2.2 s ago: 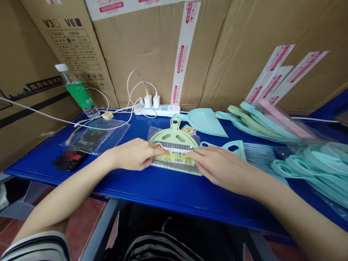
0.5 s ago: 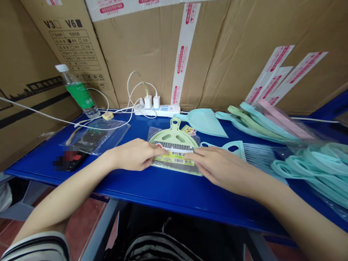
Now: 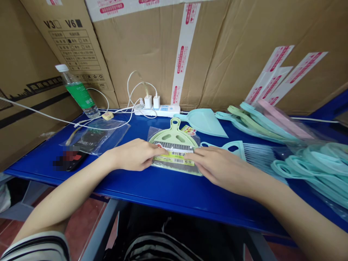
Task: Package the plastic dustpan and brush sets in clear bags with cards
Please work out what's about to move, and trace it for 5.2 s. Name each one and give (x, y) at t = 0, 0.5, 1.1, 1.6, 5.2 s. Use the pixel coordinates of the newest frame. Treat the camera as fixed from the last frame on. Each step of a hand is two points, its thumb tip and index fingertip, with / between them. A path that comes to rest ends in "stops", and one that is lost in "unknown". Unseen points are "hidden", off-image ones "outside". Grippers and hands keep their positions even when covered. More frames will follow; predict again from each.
bagged green dustpan and brush set: (175, 148) (174, 148) (175, 148) (174, 147) outside
right hand: (197, 160)/(187, 165) (198, 161)/(182, 164) (199, 162)/(181, 163) (196, 160)/(199, 167) outside

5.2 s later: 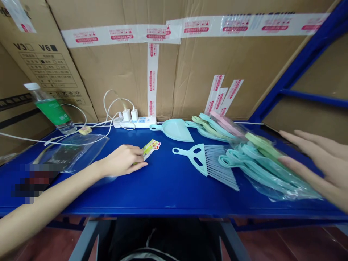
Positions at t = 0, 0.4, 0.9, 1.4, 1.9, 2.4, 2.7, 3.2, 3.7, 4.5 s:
light blue dustpan: (176, 130) (176, 129) (172, 136) (165, 152) (167, 151) (169, 155) (170, 155) (169, 155) (168, 155) (168, 158)
light blue hand brush: (206, 159) (202, 154) (200, 150) (168, 147) (166, 148) (166, 154) (166, 154) (166, 155) (165, 155) (164, 160)
colorful label card: (149, 149) (149, 149) (149, 149) (149, 149) (149, 149) (149, 149) (149, 149) (149, 149) (140, 159) (133, 165)
left hand: (147, 163)/(141, 166) (161, 141)/(168, 138) (160, 142)/(162, 146) (155, 161)/(154, 165) (141, 140)/(138, 147) (144, 145)/(143, 150) (148, 145)/(149, 150) (147, 148)/(150, 149) (140, 153)/(137, 155) (119, 152)/(121, 160)
right hand: (269, 161)/(259, 134) (198, 165)/(199, 167) (200, 159)/(201, 169) (168, 151)/(169, 154) (157, 158)/(160, 162) (158, 161)/(154, 145) (157, 162)/(154, 145) (157, 162)/(155, 145) (157, 161)/(156, 146) (160, 156)/(159, 145)

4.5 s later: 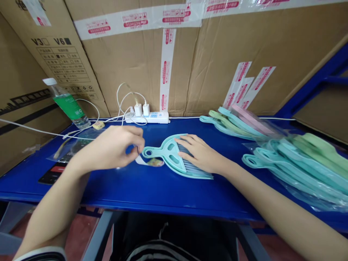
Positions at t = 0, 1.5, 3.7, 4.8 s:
colorful label card: (151, 161) (193, 157) stops
left hand: (135, 147)/(138, 155) (164, 154)/(169, 154) (165, 156)/(174, 158) (177, 174)/(186, 168)
right hand: (176, 152)/(172, 141) (189, 154)/(183, 144) unknown

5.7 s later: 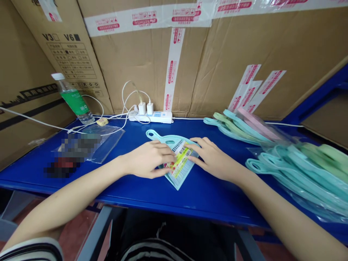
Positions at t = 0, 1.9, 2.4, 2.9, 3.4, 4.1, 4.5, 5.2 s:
light blue dustpan: (174, 154) (177, 150) (180, 149) (192, 142) (184, 148) (185, 148) (185, 148) (179, 150)
light blue hand brush: (172, 152) (173, 148) (177, 147) (188, 140) (180, 146) (181, 146) (181, 146) (176, 149)
colorful label card: (178, 159) (186, 149) (189, 148) (203, 139) (193, 147) (193, 147) (193, 146) (188, 150)
clear plastic bag: (94, 144) (97, 146) (103, 146) (129, 151) (136, 150) (137, 145) (145, 147) (151, 150)
left hand: (170, 169)/(175, 165) (115, 141)/(113, 138) (113, 141)/(114, 142) (138, 142)/(140, 142) (146, 138)/(147, 137) (126, 128)/(126, 131) (129, 137)/(132, 141) (150, 142)/(144, 143)
right hand: (187, 155)/(179, 148) (187, 145)/(184, 138) (189, 146)/(185, 136) (201, 138)/(197, 126) (192, 144)/(186, 132) (192, 145)/(188, 132) (193, 145)/(188, 132) (188, 146)/(184, 135)

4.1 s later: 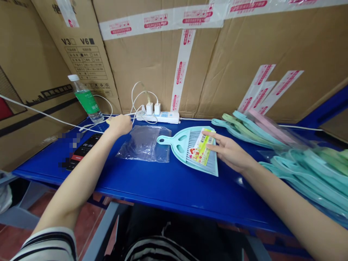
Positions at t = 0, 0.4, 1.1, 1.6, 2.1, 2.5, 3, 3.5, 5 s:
light blue dustpan: (192, 148) (193, 148) (187, 150) (183, 152) (175, 151) (168, 150) (164, 149) (164, 149) (165, 154)
light blue hand brush: (189, 146) (189, 145) (184, 149) (180, 150) (172, 149) (164, 148) (161, 147) (162, 147) (164, 152)
colorful label card: (201, 147) (201, 147) (196, 150) (194, 152) (186, 150) (178, 149) (175, 148) (175, 148) (172, 161)
clear plastic bag: (146, 144) (153, 146) (160, 149) (161, 149) (165, 150) (167, 152) (167, 152) (167, 152) (169, 163)
left hand: (135, 127)/(134, 130) (137, 136)/(140, 140) (158, 141)/(152, 142) (155, 141)/(151, 143) (149, 138)/(145, 139) (143, 136)/(139, 137) (139, 136)/(135, 138) (136, 137)/(136, 139) (171, 147)/(175, 141)
right hand: (201, 145)/(196, 132) (201, 145)/(196, 132) (196, 146)/(192, 135) (194, 145)/(191, 138) (195, 147)/(193, 140) (195, 148)/(193, 141) (193, 150)/(191, 143) (193, 146)/(186, 137) (197, 159)/(184, 148)

